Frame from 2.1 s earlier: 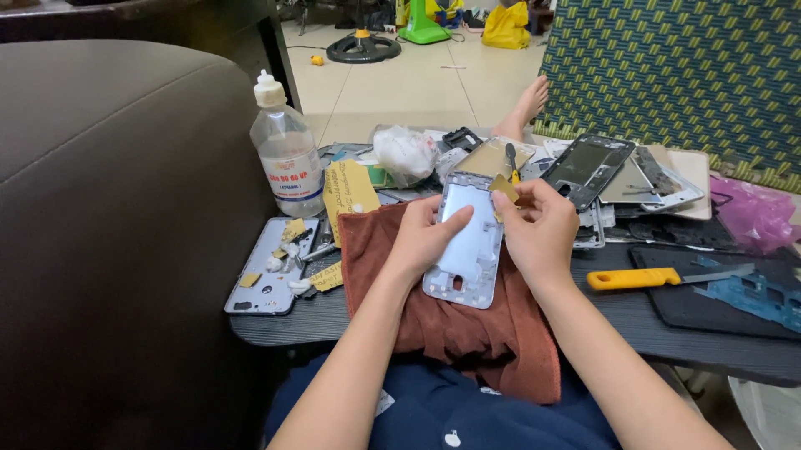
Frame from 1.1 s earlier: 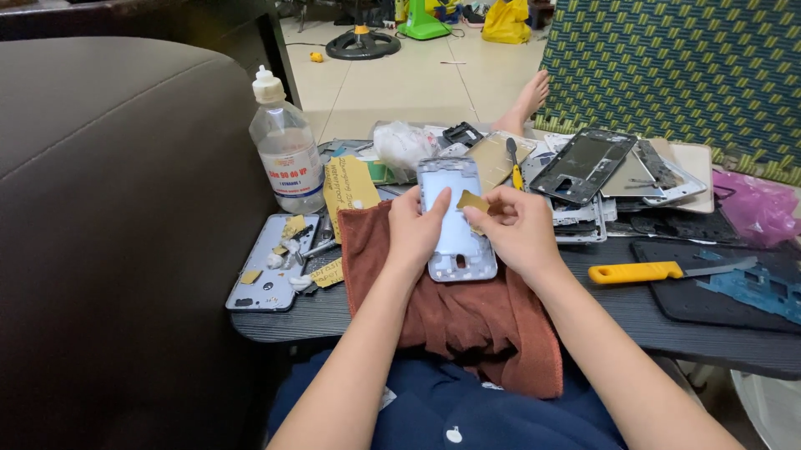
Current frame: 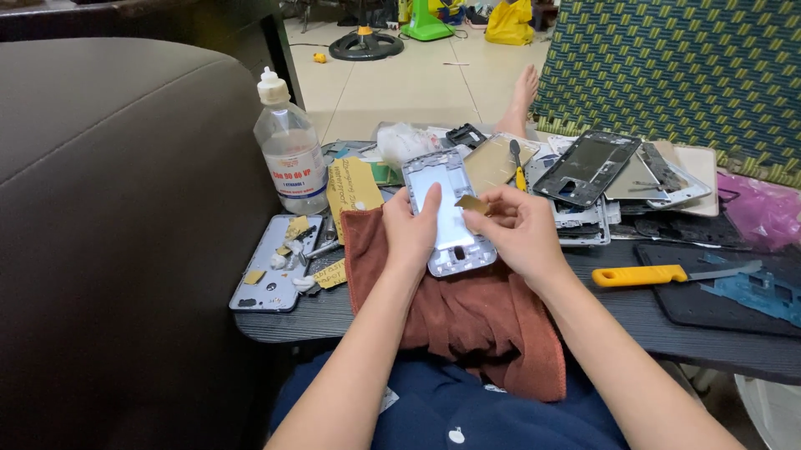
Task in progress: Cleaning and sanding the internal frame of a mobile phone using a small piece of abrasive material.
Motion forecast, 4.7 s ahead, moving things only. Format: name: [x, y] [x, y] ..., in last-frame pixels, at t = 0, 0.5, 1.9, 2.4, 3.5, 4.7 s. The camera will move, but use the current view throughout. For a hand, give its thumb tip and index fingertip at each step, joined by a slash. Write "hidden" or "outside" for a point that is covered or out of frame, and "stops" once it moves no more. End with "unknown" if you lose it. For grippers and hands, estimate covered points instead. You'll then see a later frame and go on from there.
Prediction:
left hand: [437, 185]/[432, 195] [437, 185]/[430, 194] [443, 186]/[439, 196] [458, 190]/[453, 198] [436, 184]/[434, 189] [456, 187]/[452, 195]

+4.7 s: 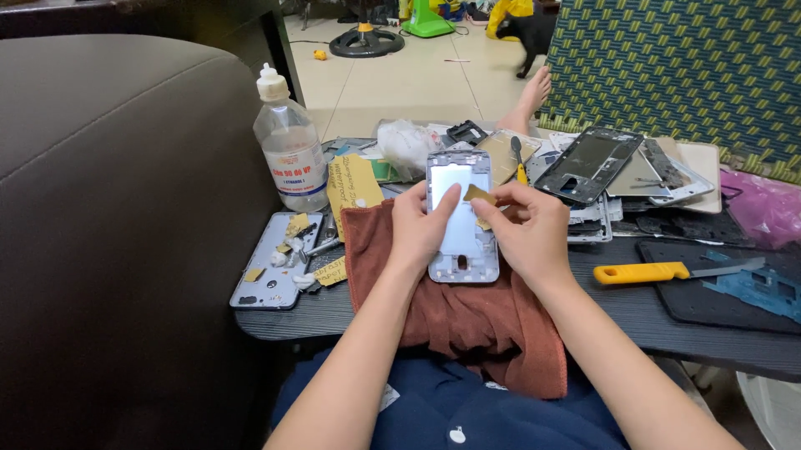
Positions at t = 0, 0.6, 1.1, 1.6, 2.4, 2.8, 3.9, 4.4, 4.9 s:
silver-blue phone back housing: [461, 216] [452, 210] [452, 208] [449, 209] [450, 208] [448, 210] [459, 218] [456, 214] [447, 207]
small piece of tan sandpaper: [479, 199] [472, 203] [481, 198] [474, 199] [474, 201] [474, 205] [477, 199] [470, 201] [457, 218]
left hand: [457, 183]/[453, 192] [443, 181]/[440, 188] [441, 181]/[434, 183] [437, 179]/[431, 183] [439, 181]/[434, 184] [437, 181]/[432, 184] [455, 188]/[452, 196] [450, 184]/[444, 195] [433, 177]/[434, 191]
right hand: [478, 204]/[482, 200] [473, 208]/[478, 206] [481, 203]/[482, 197] [474, 205]/[476, 201] [474, 208]/[481, 204] [475, 210]/[480, 206] [477, 203]/[482, 197] [474, 208]/[476, 203] [465, 222]/[464, 221]

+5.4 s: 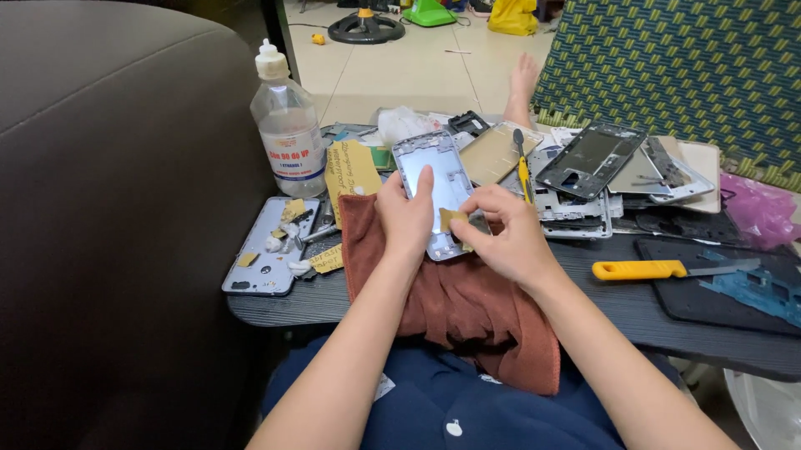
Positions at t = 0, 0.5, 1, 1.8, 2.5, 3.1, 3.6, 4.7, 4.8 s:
small piece of tan sandpaper: [453, 220] [475, 212] [460, 220] [468, 213] [464, 215] [467, 215] [469, 204] [459, 220] [460, 219]
left hand: [426, 165]/[427, 182] [429, 167]/[428, 181] [427, 166]/[426, 179] [428, 168]/[427, 180] [427, 168]/[428, 181] [428, 168]/[427, 178] [407, 164]/[410, 179] [418, 163]/[415, 182] [425, 166]/[420, 188]
right hand: [458, 222]/[460, 223] [476, 217]/[480, 224] [456, 222]/[464, 230] [461, 214]/[466, 226] [456, 217]/[462, 227] [458, 212]/[464, 225] [471, 190]/[471, 203] [456, 215]/[466, 217] [457, 212]/[467, 213]

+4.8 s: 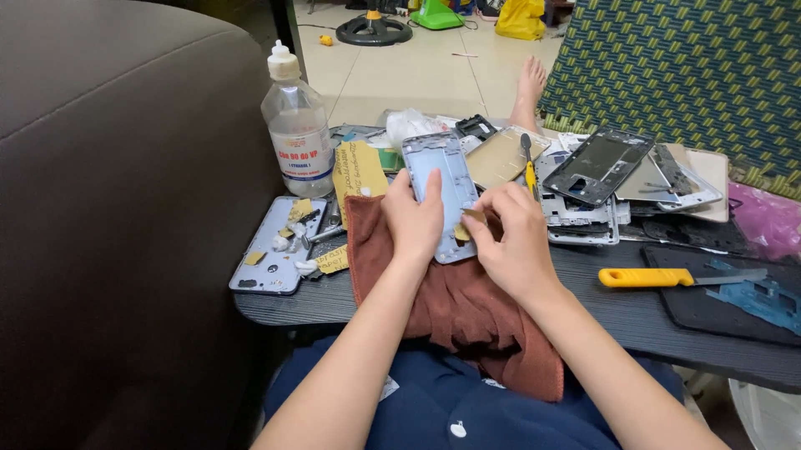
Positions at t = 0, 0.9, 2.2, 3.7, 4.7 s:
silver-blue phone back housing: [446, 198] [441, 194] [446, 193] [471, 213] [473, 227]
small piece of tan sandpaper: [468, 224] [466, 224] [474, 217] [506, 195] [471, 158]
left hand: [434, 170]/[429, 192] [432, 168]/[424, 187] [437, 170]/[426, 185] [474, 182]/[470, 191] [491, 199]/[485, 197]
right hand: [465, 216]/[475, 218] [459, 218]/[473, 224] [468, 212]/[483, 215] [507, 196]/[514, 203] [461, 159]/[471, 159]

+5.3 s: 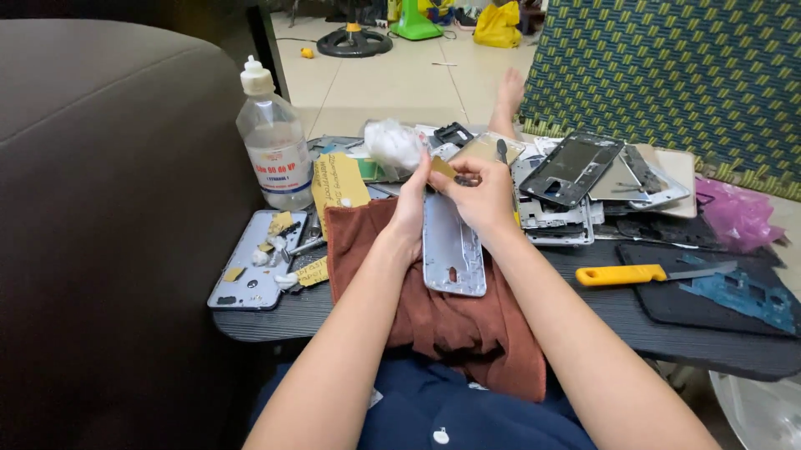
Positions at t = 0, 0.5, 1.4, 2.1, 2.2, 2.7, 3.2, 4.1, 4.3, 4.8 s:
silver-blue phone back housing: [452, 229] [450, 231] [450, 235] [448, 235] [447, 236] [447, 236] [449, 233] [442, 220] [444, 217] [438, 215]
small piece of tan sandpaper: [442, 170] [440, 176] [442, 175] [443, 175] [449, 176] [447, 176] [457, 174] [439, 179] [427, 192] [403, 214]
left hand: [416, 146]/[453, 169] [410, 149]/[456, 172] [409, 154]/[458, 177] [407, 152]/[458, 174] [406, 150]/[459, 172] [407, 152]/[459, 172] [402, 151]/[454, 171] [380, 153]/[429, 158] [381, 152]/[432, 157] [385, 139]/[447, 149]
right hand: [424, 174]/[437, 169] [425, 181]/[436, 173] [429, 180]/[438, 176] [431, 179]/[441, 174] [440, 180]/[449, 178] [437, 178]/[449, 179] [451, 173]/[463, 178] [425, 179]/[442, 178] [410, 192]/[426, 188] [391, 219]/[405, 214]

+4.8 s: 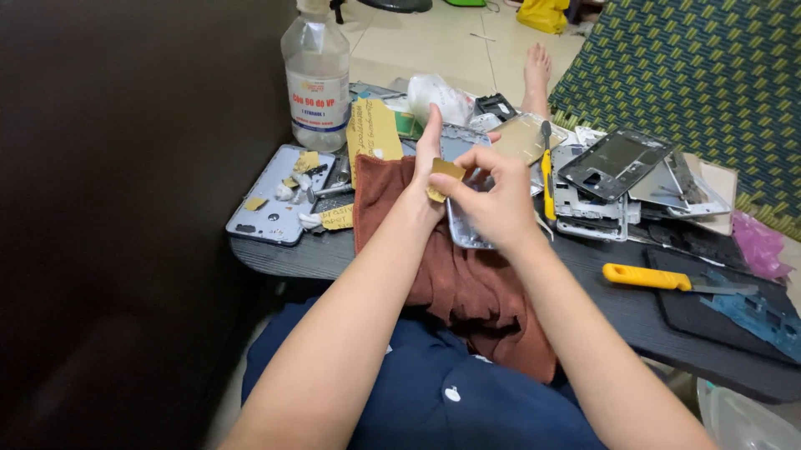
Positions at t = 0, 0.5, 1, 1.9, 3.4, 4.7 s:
silver-blue phone back housing: [471, 188] [473, 191] [470, 193] [475, 196] [475, 199] [457, 197]
small piece of tan sandpaper: [444, 176] [465, 174] [469, 167] stops
left hand: [435, 96]/[494, 121] [438, 100]/[491, 129] [440, 101]/[485, 132] [441, 103]/[477, 135] [456, 98]/[488, 134] [417, 113]/[456, 131]
right hand: [431, 180]/[446, 177] [452, 173]/[462, 173] [459, 165]/[470, 162] [460, 169]/[475, 169] [462, 173]/[471, 173] [468, 167]/[475, 169]

